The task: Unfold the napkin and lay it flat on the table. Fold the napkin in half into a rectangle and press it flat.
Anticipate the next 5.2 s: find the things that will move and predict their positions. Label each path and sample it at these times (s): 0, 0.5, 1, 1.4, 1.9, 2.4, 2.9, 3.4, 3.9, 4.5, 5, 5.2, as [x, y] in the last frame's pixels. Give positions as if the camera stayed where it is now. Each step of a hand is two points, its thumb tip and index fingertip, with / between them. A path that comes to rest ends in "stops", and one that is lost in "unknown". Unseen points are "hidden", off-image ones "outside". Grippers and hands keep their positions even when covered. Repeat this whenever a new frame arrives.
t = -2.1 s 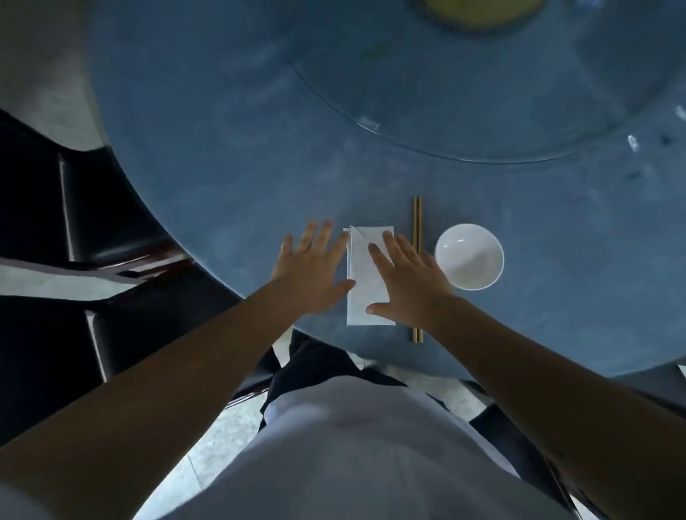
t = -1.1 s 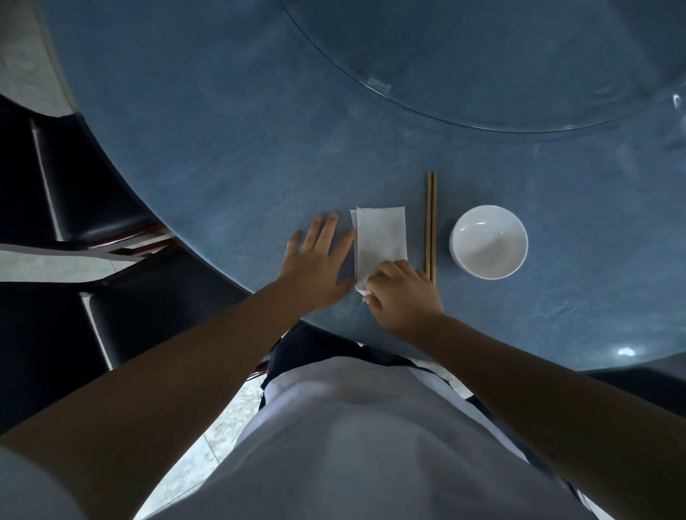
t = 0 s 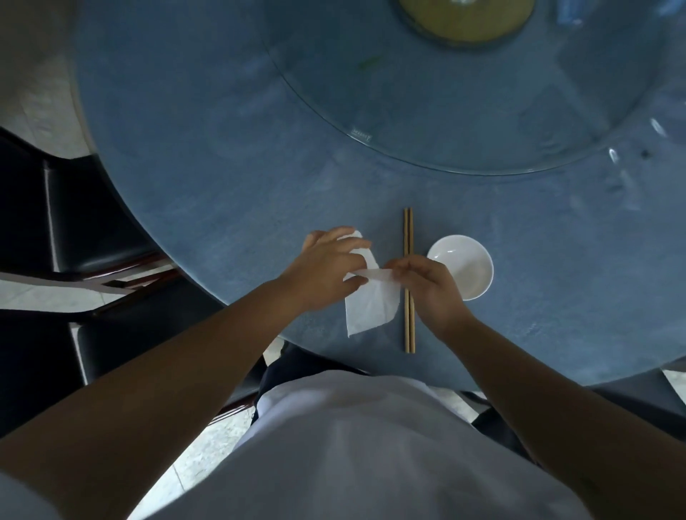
white paper napkin: [370, 284] [344, 286] [317, 295] [317, 269] [320, 263] [320, 266] [318, 265] [317, 267] [323, 267] [320, 258] [320, 265] [323, 272]
left hand: [362, 278]/[360, 275] [328, 271]/[315, 279] [307, 250]/[279, 261] [308, 228]/[286, 238] [299, 215]/[297, 199] [310, 291]/[289, 243] [305, 295]/[280, 239] [305, 314]/[286, 251] [282, 234]/[273, 220] [277, 226]/[282, 214] [279, 243]/[279, 244] [280, 267]/[279, 270]
right hand: [397, 269]/[384, 272] [357, 330]/[360, 264] [357, 297]/[356, 305] [358, 283]/[363, 293] [352, 268]/[368, 259] [328, 279]/[337, 231] [337, 283]/[343, 231] [336, 301]/[337, 239] [349, 225]/[347, 206] [339, 217]/[333, 202] [353, 236]/[357, 233] [358, 251]/[358, 249]

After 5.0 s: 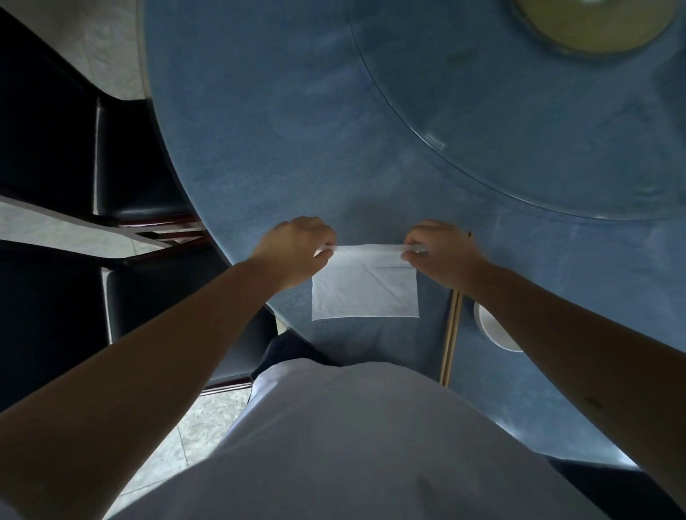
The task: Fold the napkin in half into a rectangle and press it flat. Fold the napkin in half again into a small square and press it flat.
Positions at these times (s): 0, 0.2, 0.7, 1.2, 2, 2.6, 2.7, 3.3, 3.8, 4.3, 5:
white paper napkin: [364, 279] [366, 287] [368, 294] [369, 293] [357, 293] [352, 293] [355, 294] [361, 294] [350, 292] [348, 294] [367, 276]
left hand: [326, 248]/[326, 249] [323, 274]/[321, 276] [323, 307]/[326, 307] [339, 308]/[338, 277] [345, 311]/[318, 259] [338, 313]/[312, 259] [335, 303]/[314, 256] [316, 280]/[318, 277] [310, 274]/[305, 280] [315, 251]/[314, 256] [373, 219]/[376, 224]
right hand: [406, 255]/[410, 252] [408, 273]/[408, 270] [417, 300]/[414, 300] [399, 300]/[402, 284] [374, 300]/[399, 260] [369, 312]/[393, 263] [376, 299]/[392, 260] [389, 281]/[389, 263] [384, 282]/[387, 279] [384, 307]/[391, 315] [379, 307]/[416, 321]

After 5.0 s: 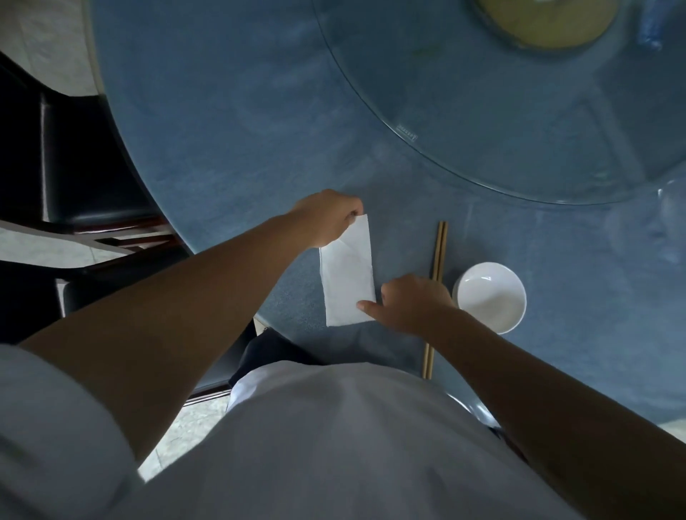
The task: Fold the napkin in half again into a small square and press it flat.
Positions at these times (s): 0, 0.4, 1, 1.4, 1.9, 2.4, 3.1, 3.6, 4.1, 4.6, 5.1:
white paper napkin: [347, 270] [347, 270] [345, 270] [345, 267] [345, 269] [345, 274] [345, 290] stops
left hand: [350, 213]/[353, 218] [329, 223]/[319, 185] [330, 244]/[324, 221] [335, 237]/[327, 208] [333, 237]/[333, 212] [334, 242]/[332, 240] [310, 269]/[321, 268] [311, 282]/[316, 278] [317, 305]/[321, 280] [329, 326]/[326, 281] [328, 297]/[324, 261]
right hand: [361, 300]/[398, 312] [366, 237]/[372, 204] [366, 225]/[366, 228] [365, 222]/[364, 224] [363, 239]/[370, 239] [365, 255]/[366, 246] [377, 272]/[372, 271] [376, 274]/[374, 273] [367, 291]/[369, 289] [369, 272]/[369, 285] [367, 274]/[370, 267]

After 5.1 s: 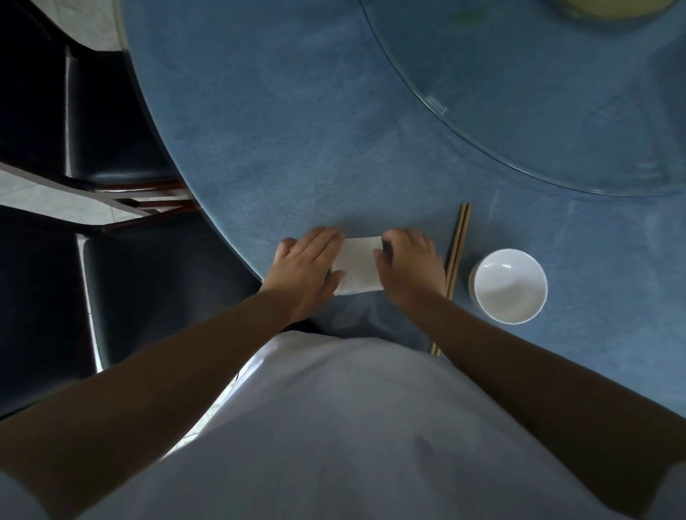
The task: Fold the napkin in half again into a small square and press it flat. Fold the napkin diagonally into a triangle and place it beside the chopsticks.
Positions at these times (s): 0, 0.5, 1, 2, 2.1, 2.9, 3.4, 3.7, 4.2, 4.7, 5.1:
white paper napkin: [358, 265] [354, 263] [355, 265] [357, 266] [356, 267] [360, 252] [362, 263] [359, 272] [357, 273] [362, 279] [365, 285]
left hand: [340, 271]/[339, 234] [349, 284]/[333, 239] [345, 278]/[338, 238] [341, 263]/[333, 231] [341, 262]/[333, 230] [350, 255]/[351, 247] [333, 257]/[343, 246] [324, 263]/[335, 257] [327, 272]/[331, 265] [328, 274]/[334, 269] [340, 262]/[342, 260]
right hand: [381, 251]/[385, 245] [359, 279]/[376, 237] [365, 274]/[373, 238] [378, 243]/[375, 243] [379, 242]/[375, 245] [372, 243]/[380, 256] [399, 259]/[393, 250] [398, 269]/[391, 264] [390, 281]/[388, 261] [404, 283]/[400, 278] [402, 277]/[400, 280]

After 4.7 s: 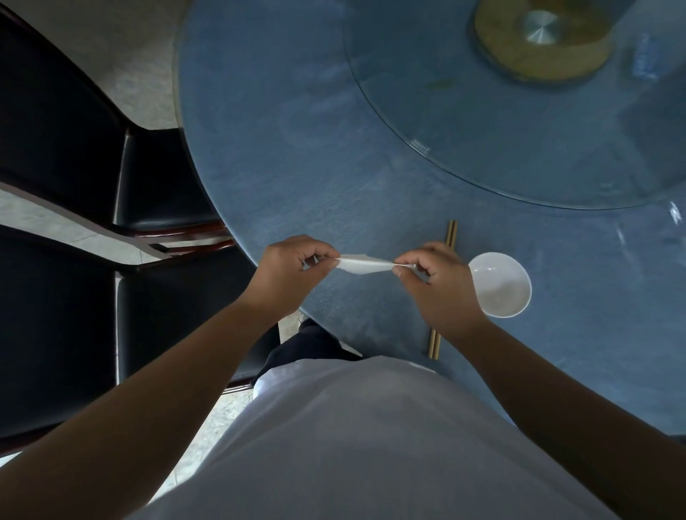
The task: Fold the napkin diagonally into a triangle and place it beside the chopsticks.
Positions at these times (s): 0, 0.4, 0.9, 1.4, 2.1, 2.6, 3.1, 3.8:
white paper napkin: [363, 264] [365, 268] [357, 266] [353, 267] [410, 276] [407, 283] stops
left hand: [335, 261]/[340, 255] [344, 250]/[346, 250] [339, 240]/[344, 241] [356, 225]/[359, 232] [426, 248]/[422, 253] [425, 259]/[424, 263] [430, 256]/[431, 247] [404, 288]/[426, 257]
right hand: [398, 267]/[395, 263] [395, 260]/[394, 260] [387, 268]/[384, 267] [366, 294]/[362, 298] [415, 309]/[405, 323] [407, 316]/[397, 318] [409, 316]/[399, 327] [405, 344]/[405, 326]

